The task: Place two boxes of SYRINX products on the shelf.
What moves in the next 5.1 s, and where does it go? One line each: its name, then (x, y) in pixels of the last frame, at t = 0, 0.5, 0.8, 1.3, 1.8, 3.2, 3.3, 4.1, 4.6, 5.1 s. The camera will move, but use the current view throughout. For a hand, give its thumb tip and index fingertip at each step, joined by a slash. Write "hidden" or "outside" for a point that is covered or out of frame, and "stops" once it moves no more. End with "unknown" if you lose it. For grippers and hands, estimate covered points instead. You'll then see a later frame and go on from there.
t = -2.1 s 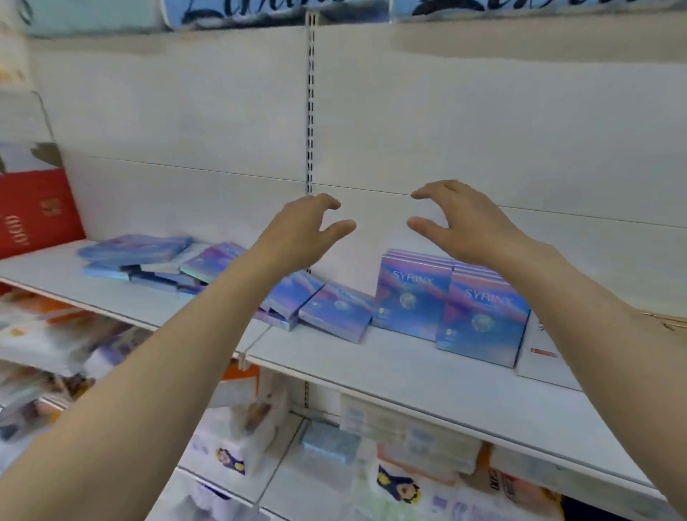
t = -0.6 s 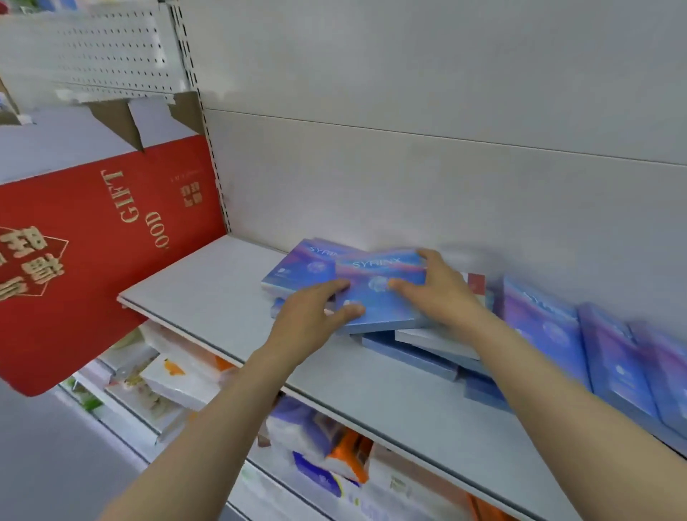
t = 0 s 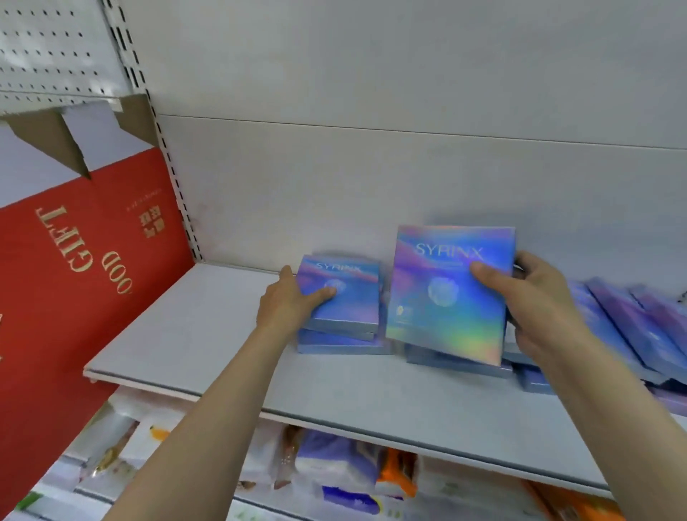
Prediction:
iridescent blue SYRINX box: (449, 292) (450, 323) (513, 346) outside outside outside outside outside stops
iridescent blue SYRINX box: (337, 292) (332, 295) (341, 300) outside outside outside outside outside outside outside
left hand: (336, 288)/(288, 270) (324, 289)/(293, 298) (320, 297)/(301, 287) outside/(664, 354) outside outside outside outside outside outside
right hand: (473, 265)/(481, 255) (472, 296)/(485, 286) (546, 303)/(555, 293) outside outside outside outside outside outside outside

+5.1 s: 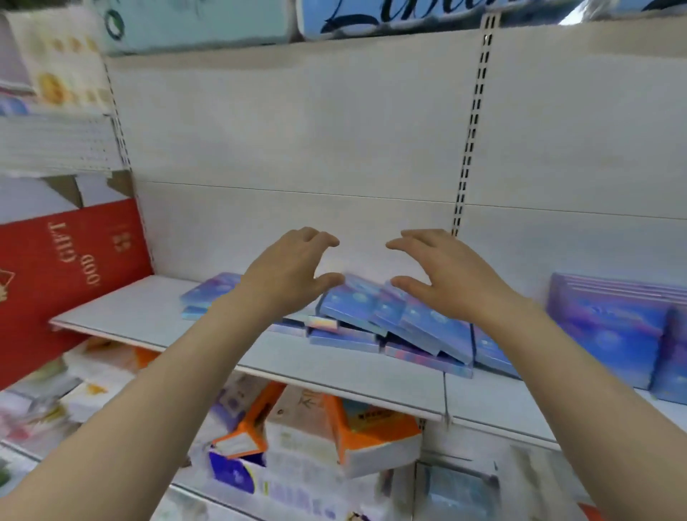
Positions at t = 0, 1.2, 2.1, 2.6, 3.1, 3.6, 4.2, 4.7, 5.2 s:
iridescent blue SYRINX box: (213, 290) (226, 296) (187, 304) (178, 306) (211, 293) (353, 326) (503, 327) (544, 307) (638, 325)
iridescent blue SYRINX box: (199, 310) (199, 310) (207, 304) (183, 304) (225, 280) (420, 364) (647, 369) (622, 342) (623, 341)
left hand: (343, 273)/(336, 237) (211, 286)/(201, 279) (170, 292)/(164, 302) (153, 297)/(156, 303) (176, 287)/(176, 279) (319, 322)/(318, 310) (479, 322)/(472, 311) (530, 302)/(521, 293) (622, 316)/(608, 304)
right hand: (395, 277)/(390, 242) (234, 289)/(251, 283) (218, 285)/(247, 287) (200, 298)/(205, 298) (250, 279)/(268, 273) (449, 368)/(473, 357) outside (648, 340)/(665, 330) outside

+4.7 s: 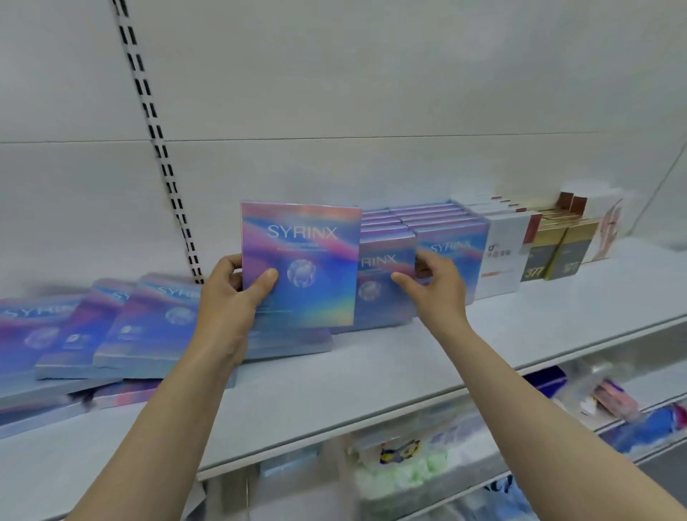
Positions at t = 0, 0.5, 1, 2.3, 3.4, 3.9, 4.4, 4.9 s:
iridescent blue SYRINX box: (301, 266) (385, 259) (447, 274) (442, 272) (455, 274) stops
iridescent blue SYRINX box: (375, 283) (376, 281) (376, 279) (366, 271) stops
iridescent blue SYRINX box: (163, 322) (163, 322) (163, 322) (163, 322) (163, 322) (163, 322) (164, 325) (106, 346)
iridescent blue SYRINX box: (88, 328) (88, 328) (88, 328) (88, 328) (88, 328) (88, 328) (88, 328) (50, 321)
left hand: (274, 272)/(262, 262) (367, 260)/(355, 249) (380, 269)/(358, 228) (375, 270)/(354, 223) outside outside (84, 367)/(99, 333) (37, 363)/(48, 346)
right hand: (394, 273)/(406, 257) (429, 233)/(430, 222) (483, 241)/(485, 232) (448, 276)/(488, 233) outside (118, 338)/(147, 304) (127, 333)/(203, 296) (83, 344)/(158, 315)

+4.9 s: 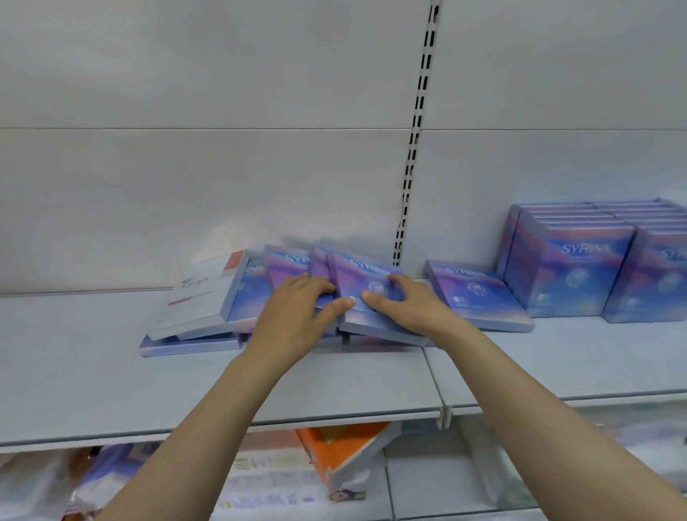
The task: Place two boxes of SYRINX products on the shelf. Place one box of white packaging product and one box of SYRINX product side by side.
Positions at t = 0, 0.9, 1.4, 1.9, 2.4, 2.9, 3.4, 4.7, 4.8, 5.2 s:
iridescent blue SYRINX box: (374, 295) (482, 303) (539, 326) (596, 295) (593, 281) (576, 282) stops
iridescent blue SYRINX box: (321, 271) (358, 295) (381, 287) (514, 253) (582, 269) outside outside outside stops
left hand: (350, 299)/(333, 289) (379, 307)/(331, 239) (359, 273)/(343, 259) (471, 255)/(465, 242) (540, 274)/(535, 263) (633, 264)/(617, 243) (594, 278)/(584, 227) (541, 199)/(517, 149) (514, 201)/(493, 148) (378, 212)/(361, 160)
right hand: (361, 291)/(387, 278) (516, 283)/(520, 275) (584, 312)/(588, 302) (637, 270)/(631, 266) (613, 270)/(641, 254) outside outside (613, 182)/(594, 143) (579, 183)/(562, 142) (419, 206)/(406, 158)

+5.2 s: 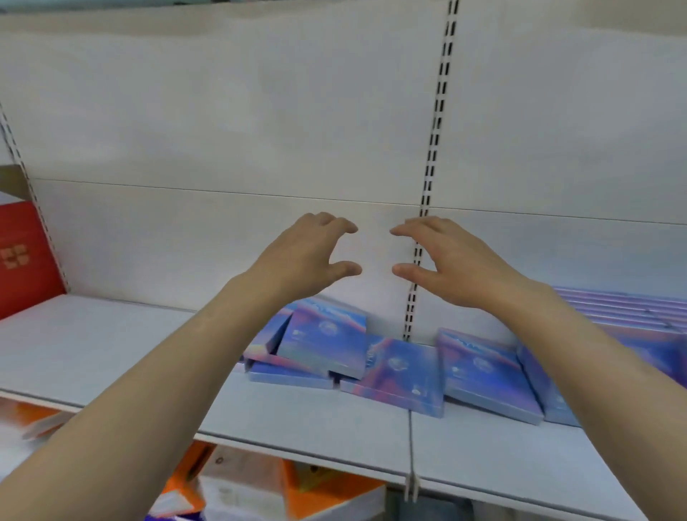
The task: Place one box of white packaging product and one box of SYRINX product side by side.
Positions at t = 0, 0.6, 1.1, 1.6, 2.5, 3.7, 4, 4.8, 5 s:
iridescent blue SYRINX box: (325, 335) (331, 339) (322, 300) (317, 317) (616, 381) (595, 383) stops
white box with red corner: (234, 317) (234, 317) (236, 319) (237, 301) (483, 332) (684, 368) outside outside outside
left hand: (359, 265)/(354, 224) (301, 337)/(299, 326) (239, 310)/(215, 307) (222, 299)/(208, 290) (467, 331)/(460, 321) (641, 359)/(627, 347) outside outside outside
right hand: (395, 264)/(393, 226) (338, 331)/(370, 323) (339, 288)/(343, 279) (332, 294)/(340, 288) (675, 375)/(683, 360) outside outside outside outside

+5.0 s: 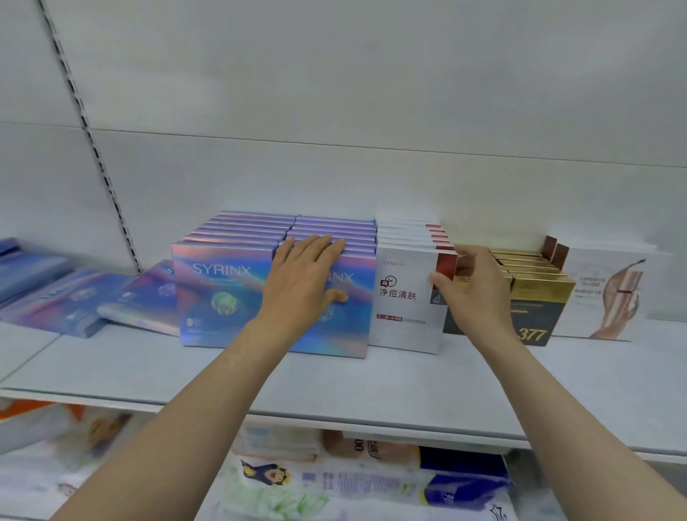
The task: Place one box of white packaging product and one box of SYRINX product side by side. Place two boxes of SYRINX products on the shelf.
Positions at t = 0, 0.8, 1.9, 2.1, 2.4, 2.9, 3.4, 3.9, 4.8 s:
iridescent blue SYRINX box: outside outside outside outside outside (10, 235) outside outside (53, 310)
left hand: (345, 291)/(339, 235) (319, 259)/(303, 208) outside outside outside outside outside outside outside
right hand: (432, 271)/(453, 244) (390, 241)/(423, 205) outside outside outside outside outside outside outside

